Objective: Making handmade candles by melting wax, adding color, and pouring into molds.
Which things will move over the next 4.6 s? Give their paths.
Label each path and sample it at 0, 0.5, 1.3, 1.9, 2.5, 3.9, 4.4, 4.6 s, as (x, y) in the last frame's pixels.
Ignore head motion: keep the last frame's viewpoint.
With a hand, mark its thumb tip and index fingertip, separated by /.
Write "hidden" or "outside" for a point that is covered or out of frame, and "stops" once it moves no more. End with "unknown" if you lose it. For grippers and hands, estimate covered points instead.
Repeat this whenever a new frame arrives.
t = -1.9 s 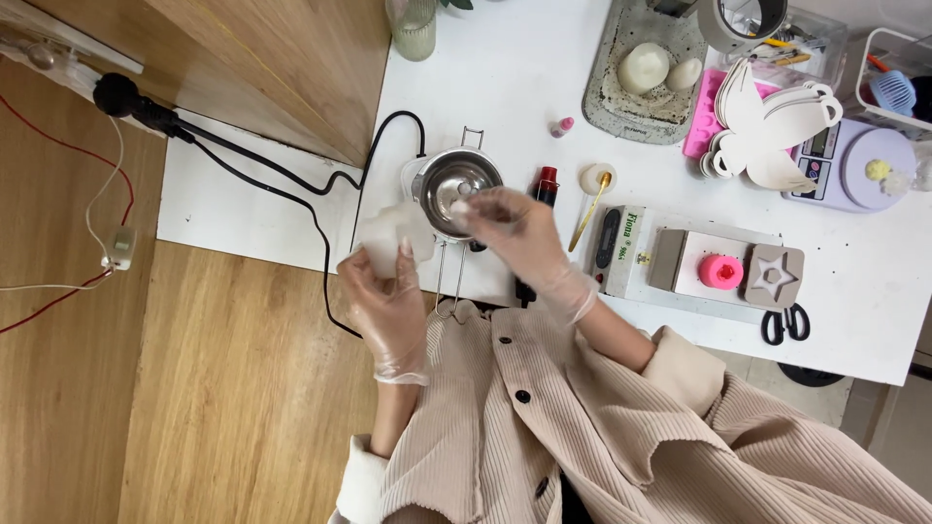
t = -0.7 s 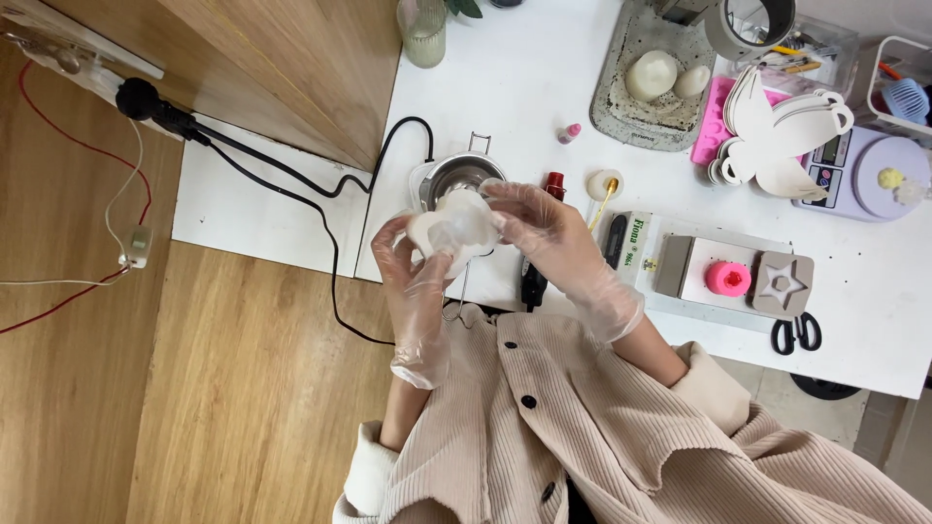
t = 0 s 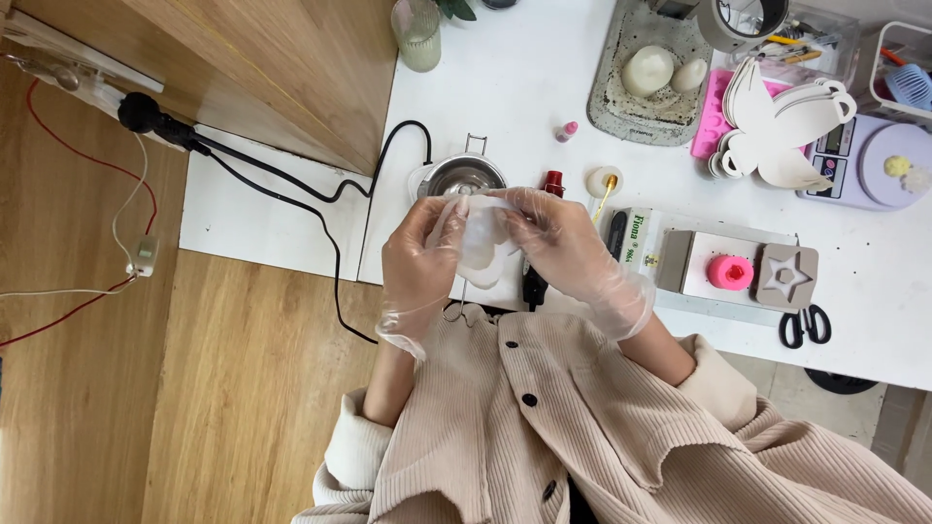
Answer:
translucent white silicone mold: (478, 237) (472, 240) (458, 243) (454, 242) (459, 245) stops
left hand: (463, 210)/(461, 204) (450, 201)/(458, 212) (442, 185)/(438, 213) (443, 187)/(435, 216) (443, 192)/(434, 217) (432, 201)/(427, 228) stops
right hand: (509, 219)/(497, 195) (501, 220)/(492, 199) (482, 228)/(456, 207) (476, 232)/(464, 215) (472, 240)/(464, 213) (470, 244)/(465, 227) stops

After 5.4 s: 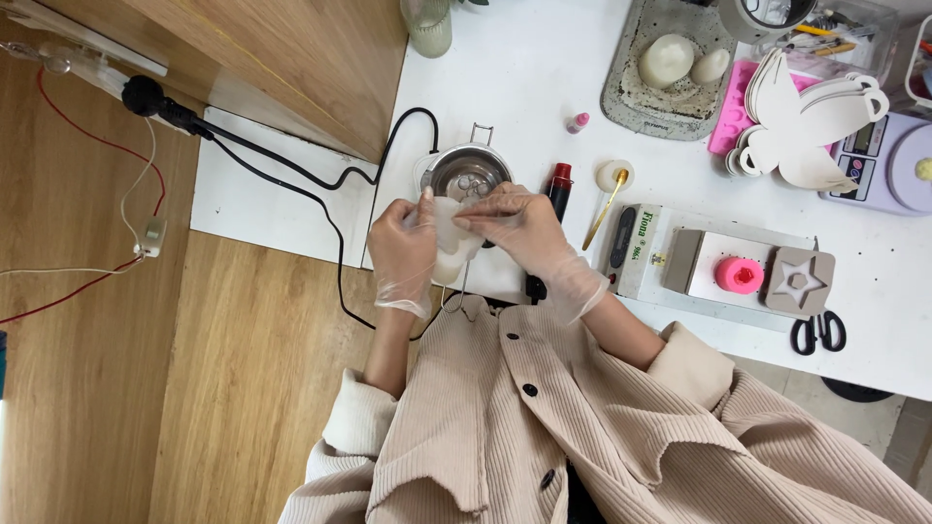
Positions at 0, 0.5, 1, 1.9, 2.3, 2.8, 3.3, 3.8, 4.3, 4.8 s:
translucent white silicone mold: (451, 240) (418, 248) (436, 243) (464, 246) (471, 236) stops
left hand: (429, 193)/(426, 224) (393, 205)/(396, 235) (409, 202)/(409, 239) (452, 199)/(455, 213) (465, 190)/(467, 209) (462, 177)/(469, 201) (462, 178)/(468, 204) (461, 191)/(459, 221) (457, 189)/(456, 220) (453, 184)/(459, 208)
right hand: (471, 225)/(466, 208) (474, 208)/(478, 197) (440, 242)/(430, 220) (461, 226)/(469, 208) (464, 214)/(477, 198) (468, 210)/(481, 197) (471, 204)/(483, 194) (474, 208)/(484, 203) (471, 210)/(482, 199) (475, 201)/(479, 191)

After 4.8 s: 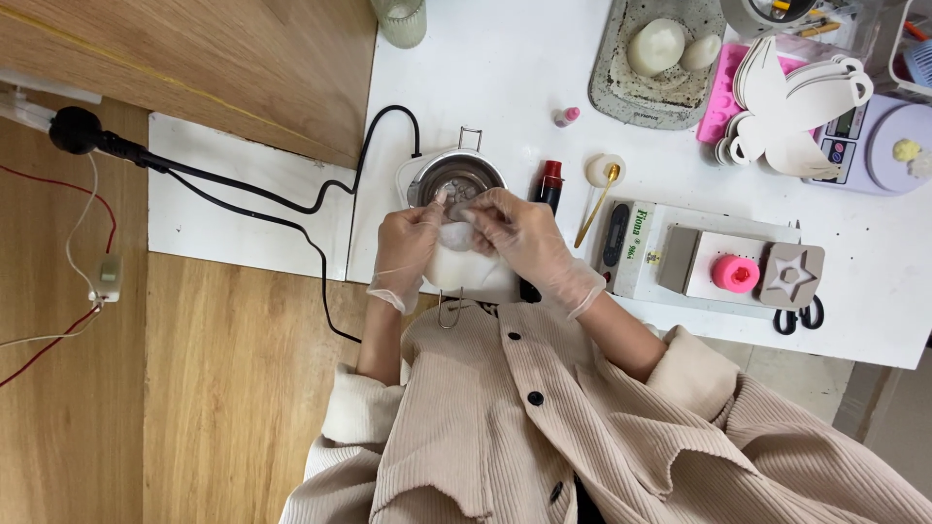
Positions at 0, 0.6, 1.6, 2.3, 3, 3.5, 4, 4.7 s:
translucent white silicone mold: (460, 255) (460, 232) (464, 243) (435, 209) (431, 238) (430, 243) (424, 241) (423, 234)
left hand: (441, 203)/(448, 226) (449, 217)/(446, 202) (436, 234)/(427, 202) (435, 216)/(418, 194) (422, 213)/(406, 180) (435, 240)/(425, 205) (428, 229)/(409, 201) (428, 218)/(397, 199)
right hand: (468, 227)/(470, 214) (475, 228)/(482, 188) (494, 247)/(499, 205) (464, 225)/(487, 170) (465, 230)/(463, 208) (466, 239)/(461, 222) (451, 238)/(449, 216) (450, 244)/(452, 229)

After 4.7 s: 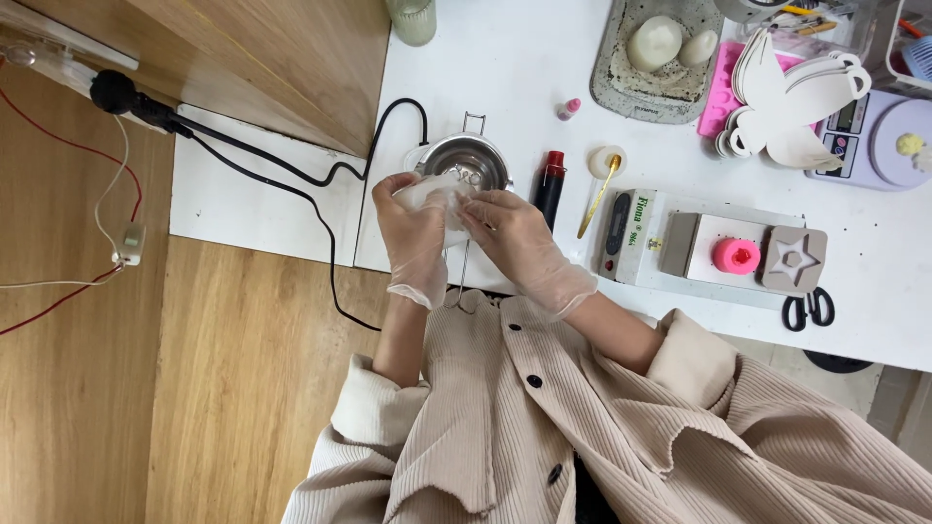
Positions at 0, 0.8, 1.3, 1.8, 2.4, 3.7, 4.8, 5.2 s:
translucent white silicone mold: (437, 208) (436, 202) (436, 196) (437, 193) (438, 193) (429, 191) (444, 192) (437, 186)
right hand: (463, 217)/(465, 203) (463, 205)/(464, 188) (458, 201)/(465, 184) (460, 200)/(467, 184) (460, 197)/(467, 182) (469, 189)/(467, 174) (469, 188)/(468, 172) (480, 186)/(480, 167)

